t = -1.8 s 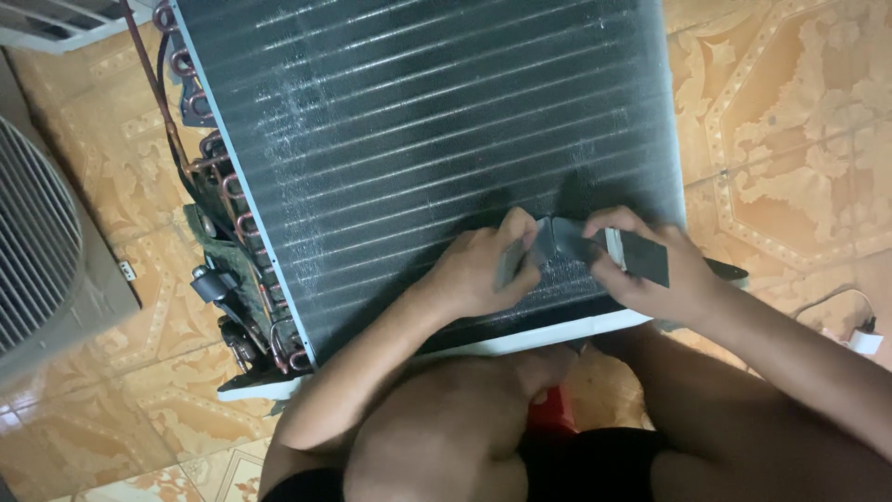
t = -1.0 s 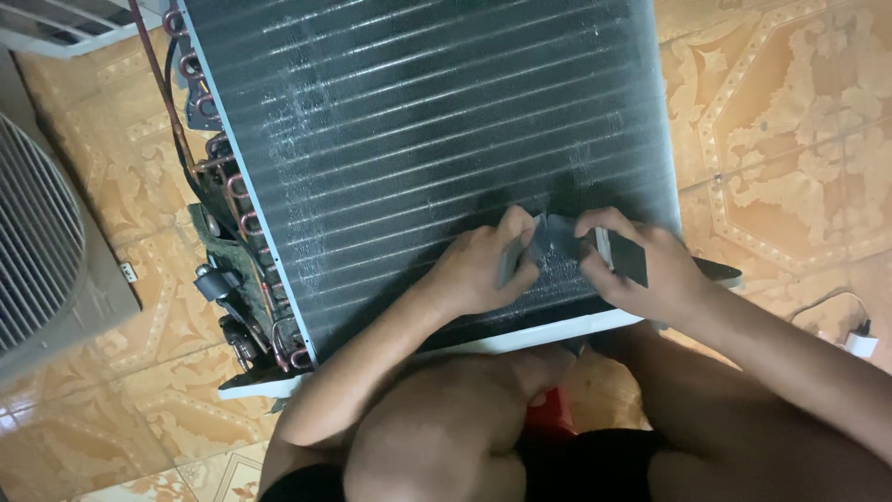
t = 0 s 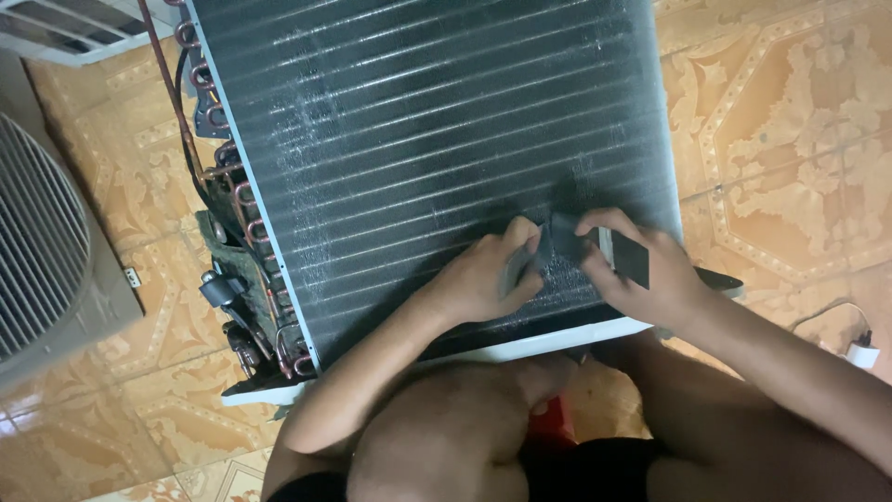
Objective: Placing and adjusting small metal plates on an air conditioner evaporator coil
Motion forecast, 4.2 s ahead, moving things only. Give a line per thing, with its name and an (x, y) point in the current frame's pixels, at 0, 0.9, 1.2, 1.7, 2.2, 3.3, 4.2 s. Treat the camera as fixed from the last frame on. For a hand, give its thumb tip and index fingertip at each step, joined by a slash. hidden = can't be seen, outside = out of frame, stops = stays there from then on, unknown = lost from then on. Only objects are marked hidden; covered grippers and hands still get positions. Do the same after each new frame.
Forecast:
gray metal plate with white band: (605, 248) (600, 242) (599, 237) (607, 227) (622, 227) (607, 245) (607, 254)
right hand: (592, 246)/(584, 228) (590, 241)/(578, 218) (591, 238)/(577, 213) (592, 220)/(574, 201) (590, 222)/(577, 200) (580, 236)/(568, 217) (579, 245)/(568, 224)

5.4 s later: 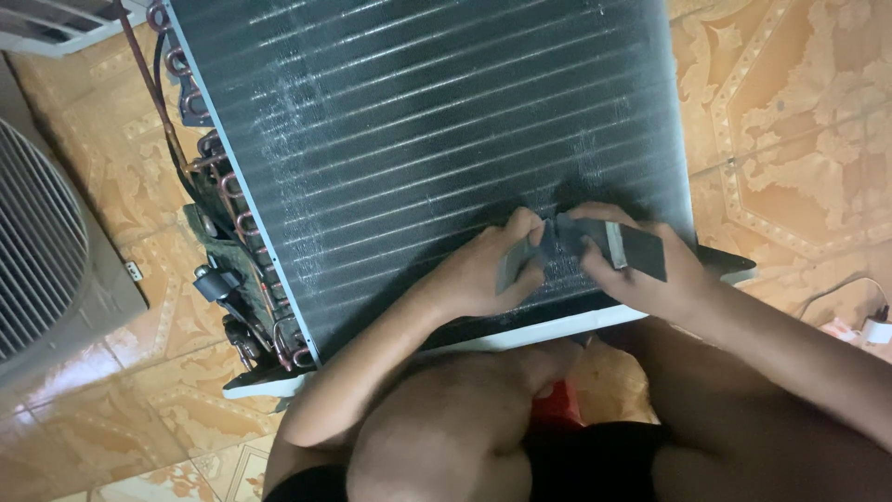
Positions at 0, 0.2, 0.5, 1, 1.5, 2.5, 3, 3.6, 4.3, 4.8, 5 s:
gray metal plate: (520, 255) (518, 255) (520, 259) (515, 251) (517, 251) (517, 249) (510, 252) (515, 260) (522, 269) stops
gray metal plate with white band: (613, 244) (609, 246) (607, 250) (618, 247) (627, 247) (634, 238) (627, 245) (621, 247) (614, 260) (615, 268) (617, 271)
left hand: (543, 272)/(544, 245) (543, 272)/(543, 247) (542, 271)/(543, 246) (539, 272)/(530, 257) (538, 262)/(543, 244) (540, 261)/(539, 248) (533, 261)/(540, 246) (539, 268)/(543, 249) (548, 283)/(547, 258) stops
right hand: (580, 235)/(567, 211) (577, 239)/(565, 208) (583, 251)/(569, 214) (579, 254)/(561, 231) (589, 248)/(569, 220) (596, 238)/(582, 222) (587, 247)/(575, 219) (585, 247)/(573, 222) (581, 255)/(567, 226) (583, 265)/(568, 241) (580, 271)/(565, 249)

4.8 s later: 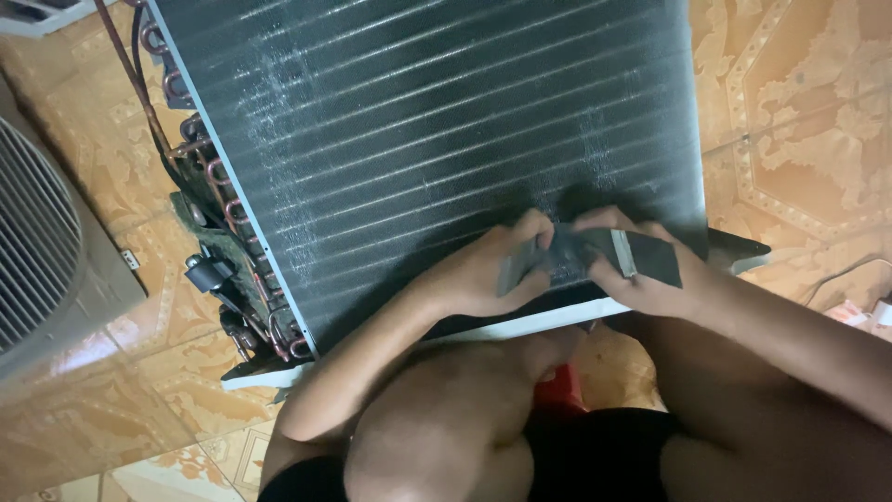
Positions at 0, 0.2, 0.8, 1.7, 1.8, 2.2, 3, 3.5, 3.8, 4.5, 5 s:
gray metal plate: (521, 261) (521, 258) (498, 218) (503, 212) (499, 214) (494, 203) (486, 212) (492, 215) (492, 213) (494, 212) (481, 204)
gray metal plate with white band: (622, 252) (623, 255) (647, 216) (614, 176) (608, 178) (617, 160) (621, 194) (608, 196) (601, 195) (603, 196) (665, 236)
left hand: (550, 273)/(551, 248) (550, 274)/(550, 243) (519, 226)/(514, 203) (521, 222)/(522, 197) (519, 225)/(522, 197) (513, 214)/(531, 177) (507, 210)/(520, 195) (515, 210)/(525, 200) (514, 207)/(524, 198) (519, 211)/(520, 202) (512, 200)/(498, 195)
right hand: (588, 249)/(573, 225) (585, 256)/(569, 233) (602, 201)/(603, 170) (579, 163)/(585, 141) (575, 176)/(580, 145) (587, 167)/(584, 161) (591, 196)/(583, 170) (576, 187)/(568, 165) (574, 188)/(566, 162) (577, 199)/(567, 167) (648, 233)/(629, 208)

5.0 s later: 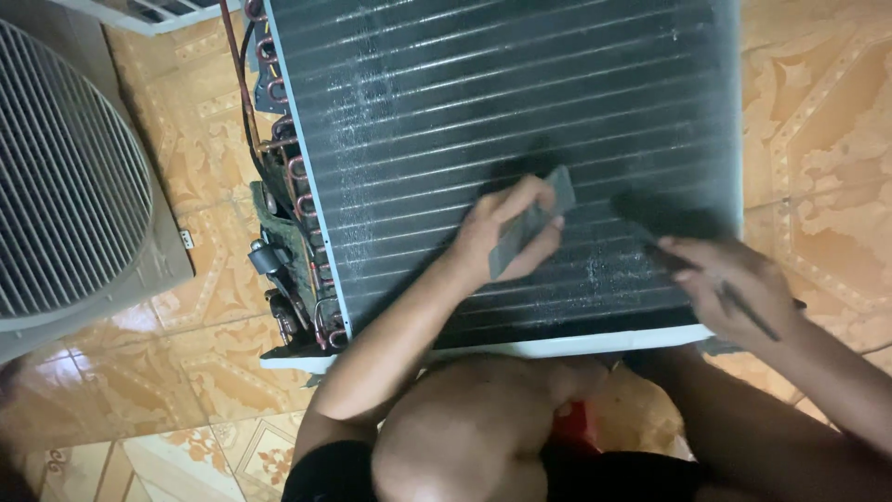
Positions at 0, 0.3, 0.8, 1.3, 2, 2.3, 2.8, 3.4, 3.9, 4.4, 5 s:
gray metal plate: (531, 223) (524, 198) (524, 202) (482, 243) (413, 303) (414, 303) (411, 300) (413, 302) (437, 245) (505, 195) (531, 223)
gray metal plate with white band: (701, 278) (670, 311) (603, 374) (589, 352) (596, 362) (601, 341) (583, 309) (576, 303) (576, 299) (577, 301) (743, 254)
left hand: (560, 223)/(548, 216) (543, 210)/(525, 180) (548, 209)/(526, 184) (510, 262)/(481, 229) (449, 314)/(403, 279) (448, 308)/(410, 276) (440, 304)/(409, 280) (444, 307)/(412, 281) (449, 254)/(455, 232) (517, 193)/(512, 183) (557, 244)/(531, 212)
right hand: (684, 272)/(667, 246) (643, 311)/(620, 278) (601, 353)/(561, 364) (608, 344)/(554, 346) (599, 345)/(559, 344) (580, 345)/(566, 309) (580, 311)/(552, 286) (595, 302)/(541, 287) (592, 297)/(544, 278) (583, 292)/(550, 274) (671, 257)/(696, 213)

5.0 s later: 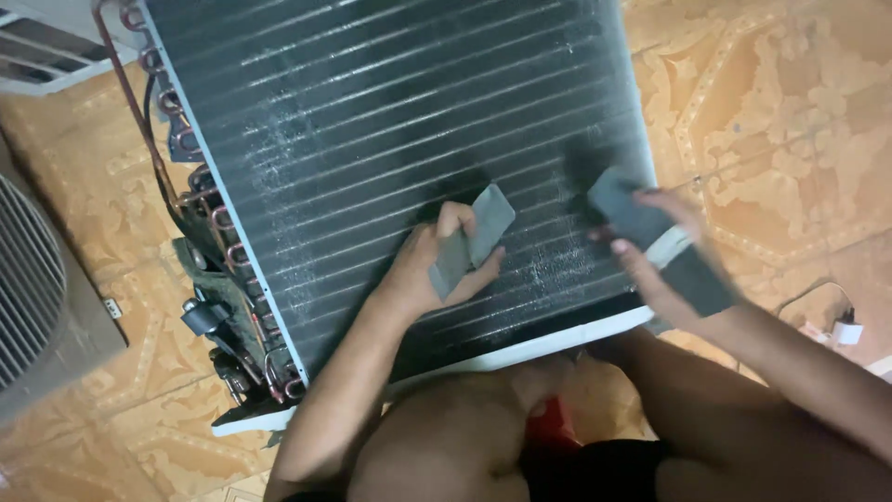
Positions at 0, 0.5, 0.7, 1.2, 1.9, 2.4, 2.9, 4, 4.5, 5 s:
gray metal plate: (471, 241) (496, 248) (494, 258) (486, 254) (487, 256) (486, 256) stops
gray metal plate with white band: (663, 243) (652, 259) (621, 269) (607, 236) (590, 241) (584, 241) (579, 240) (572, 230) (570, 226) (578, 224)
left hand: (499, 257)/(469, 231) (520, 280)/(512, 227) (522, 283)/(507, 240) (511, 273)/(495, 241) (511, 271)/(502, 242) stops
right hand: (604, 254)/(618, 211) (610, 288)/(604, 225) (590, 302)/(582, 242) (575, 253)/(567, 206) (557, 253)/(550, 207) (550, 248)/(544, 203) (544, 247)/(538, 203) (546, 235)/(529, 216) (543, 226)/(527, 218) (550, 230)/(533, 219)

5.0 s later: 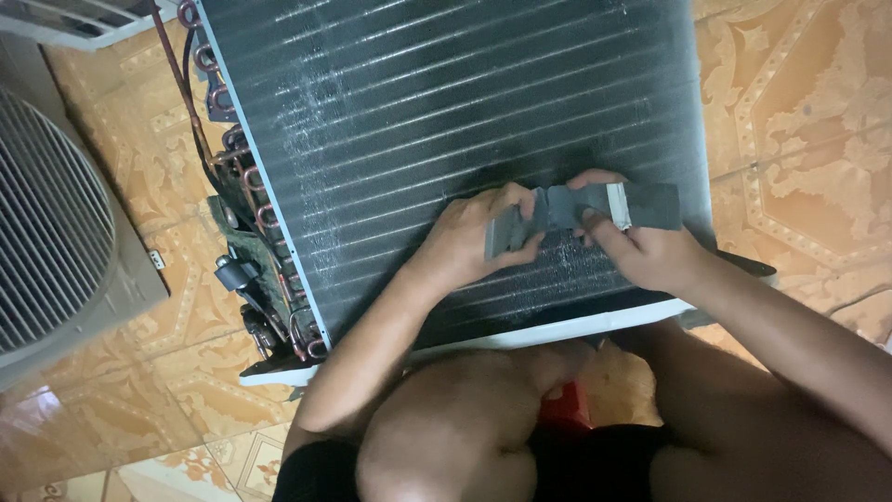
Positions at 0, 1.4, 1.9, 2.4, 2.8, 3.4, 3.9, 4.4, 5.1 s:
right hand: (583, 209)/(566, 198) (573, 204)/(563, 216) (568, 202)/(570, 212) (583, 209)/(563, 188) (582, 207)/(568, 185) (583, 210)/(575, 187) (584, 206)/(573, 186) (582, 214)/(575, 199) (583, 207)/(572, 188)

